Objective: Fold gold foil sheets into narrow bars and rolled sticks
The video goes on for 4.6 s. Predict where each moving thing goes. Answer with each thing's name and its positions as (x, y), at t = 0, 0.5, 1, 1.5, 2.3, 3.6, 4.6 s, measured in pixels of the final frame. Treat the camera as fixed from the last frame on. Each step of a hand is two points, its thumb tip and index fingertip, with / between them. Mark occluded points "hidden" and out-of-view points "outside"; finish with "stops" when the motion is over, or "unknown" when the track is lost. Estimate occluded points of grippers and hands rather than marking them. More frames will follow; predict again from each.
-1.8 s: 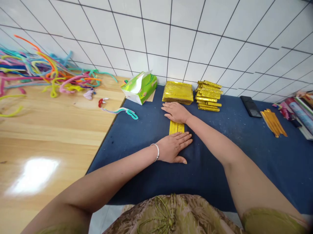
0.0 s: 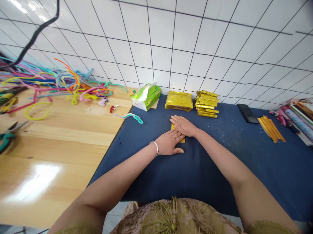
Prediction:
left hand: (185, 152)/(187, 135) (183, 160)/(187, 140) (181, 154)/(185, 141) (182, 157)/(185, 142) (177, 134)/(179, 123) (177, 136)/(180, 125) (176, 134)/(179, 125)
right hand: (175, 127)/(170, 120) (173, 126)/(169, 117) (173, 127)/(170, 118) (173, 124)/(169, 116) (182, 133)/(179, 124) (190, 147)/(188, 146) (184, 138)/(182, 138)

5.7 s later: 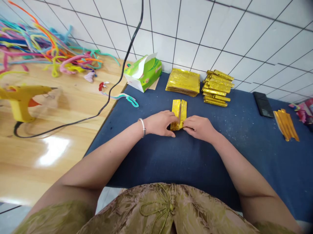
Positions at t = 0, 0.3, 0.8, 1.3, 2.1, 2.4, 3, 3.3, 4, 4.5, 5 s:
left hand: (175, 135)/(177, 125) (173, 129)/(173, 127) (174, 124)/(174, 125) (174, 123)/(172, 125) (175, 123)/(171, 125) (175, 123)/(171, 125) (174, 124)/(172, 123) (171, 123)/(171, 122) (171, 124)/(180, 128) (175, 131)/(178, 130) (179, 136)/(178, 135)
right hand: (186, 128)/(182, 128) (185, 127)/(182, 127) (185, 126)/(186, 128) (185, 126)/(187, 127) (184, 126)/(188, 127) (185, 124)/(188, 127) (185, 125)/(188, 127) (185, 126)/(189, 127) (186, 126)/(188, 125) (187, 127)/(187, 124) (192, 121)/(189, 120)

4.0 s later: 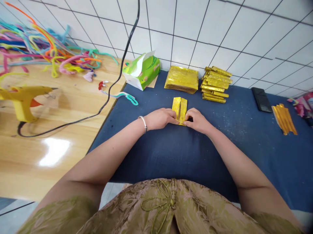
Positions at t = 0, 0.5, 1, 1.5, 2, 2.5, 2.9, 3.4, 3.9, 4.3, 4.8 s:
folded gold foil sheet: (179, 111) (177, 110) (177, 111) (177, 111) (176, 111) (177, 111) (183, 110) (185, 110) (183, 115) (178, 122) (177, 122)
left hand: (170, 121)/(179, 124) (175, 127)/(177, 126) (178, 132)/(177, 131) (178, 134)/(181, 126) (178, 133)/(180, 126) (178, 132)/(178, 131) (178, 123)/(173, 122) (179, 119)/(174, 116) (173, 114)/(173, 111) (172, 111)/(178, 111) (164, 114)/(175, 113)
right hand: (185, 123)/(187, 121) (186, 123)/(186, 121) (190, 117)/(188, 117) (181, 124)/(177, 123) (180, 122)/(179, 120) (186, 123)/(181, 118) (186, 122)/(182, 121) (195, 112)/(194, 101) (195, 118)/(195, 119) (193, 112)/(187, 110) (186, 119)/(179, 110)

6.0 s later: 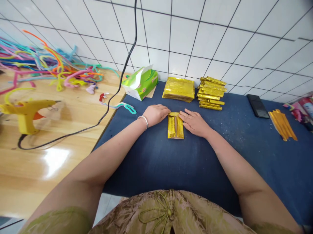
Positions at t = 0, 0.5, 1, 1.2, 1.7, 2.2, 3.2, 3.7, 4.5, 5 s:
left hand: (168, 115)/(170, 113) (169, 112)/(169, 113) (170, 111)/(172, 110) (171, 111)/(170, 112) (168, 111)/(171, 112) (168, 115)/(173, 112) (172, 118)/(178, 114) (173, 118)/(180, 114) (170, 117)/(177, 114) (169, 117)/(176, 113)

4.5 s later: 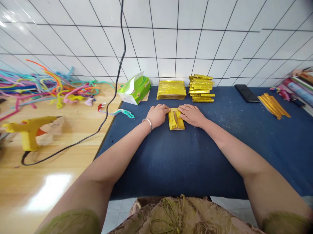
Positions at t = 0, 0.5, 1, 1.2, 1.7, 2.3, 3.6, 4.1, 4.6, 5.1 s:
folded gold foil sheet: (176, 119) (176, 119) (176, 119) (175, 119) (174, 116) (174, 115) (174, 111) stops
left hand: (165, 113)/(172, 110) (164, 113)/(171, 110) (165, 117)/(172, 113) (167, 124)/(172, 113) (169, 123)/(171, 110) (169, 123)/(173, 115) (169, 118)/(167, 120) (168, 119)/(166, 120) (170, 122)/(176, 122) (172, 124)/(175, 124)
right hand: (181, 115)/(178, 109) (181, 116)/(179, 108) (181, 116)/(179, 109) (183, 115)/(179, 109) (184, 119)/(177, 109) (182, 121)/(177, 120) (179, 118)/(183, 121) (179, 119)/(182, 121) (178, 119)/(182, 121) (179, 117)/(183, 118)

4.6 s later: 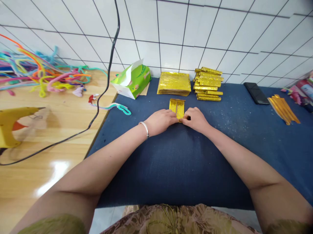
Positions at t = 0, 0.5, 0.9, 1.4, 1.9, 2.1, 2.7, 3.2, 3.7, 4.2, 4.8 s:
left hand: (172, 122)/(179, 123) (174, 125)/(178, 125) (166, 120)/(173, 122) (167, 120)/(172, 117) (172, 122)/(171, 123) (170, 124)/(169, 126) (173, 130)/(173, 128) (172, 128)/(172, 127) (174, 128)/(174, 127) (174, 129)/(176, 124) (176, 128)/(177, 124)
right hand: (181, 120)/(186, 122) (183, 118)/(187, 118) (182, 121)/(183, 118) (182, 121)/(182, 118) (181, 121)/(182, 118) (181, 121)/(182, 118) (182, 128)/(174, 122) (187, 121)/(180, 117) (183, 121)/(184, 122) (182, 123)/(182, 121) (182, 119)/(182, 122)

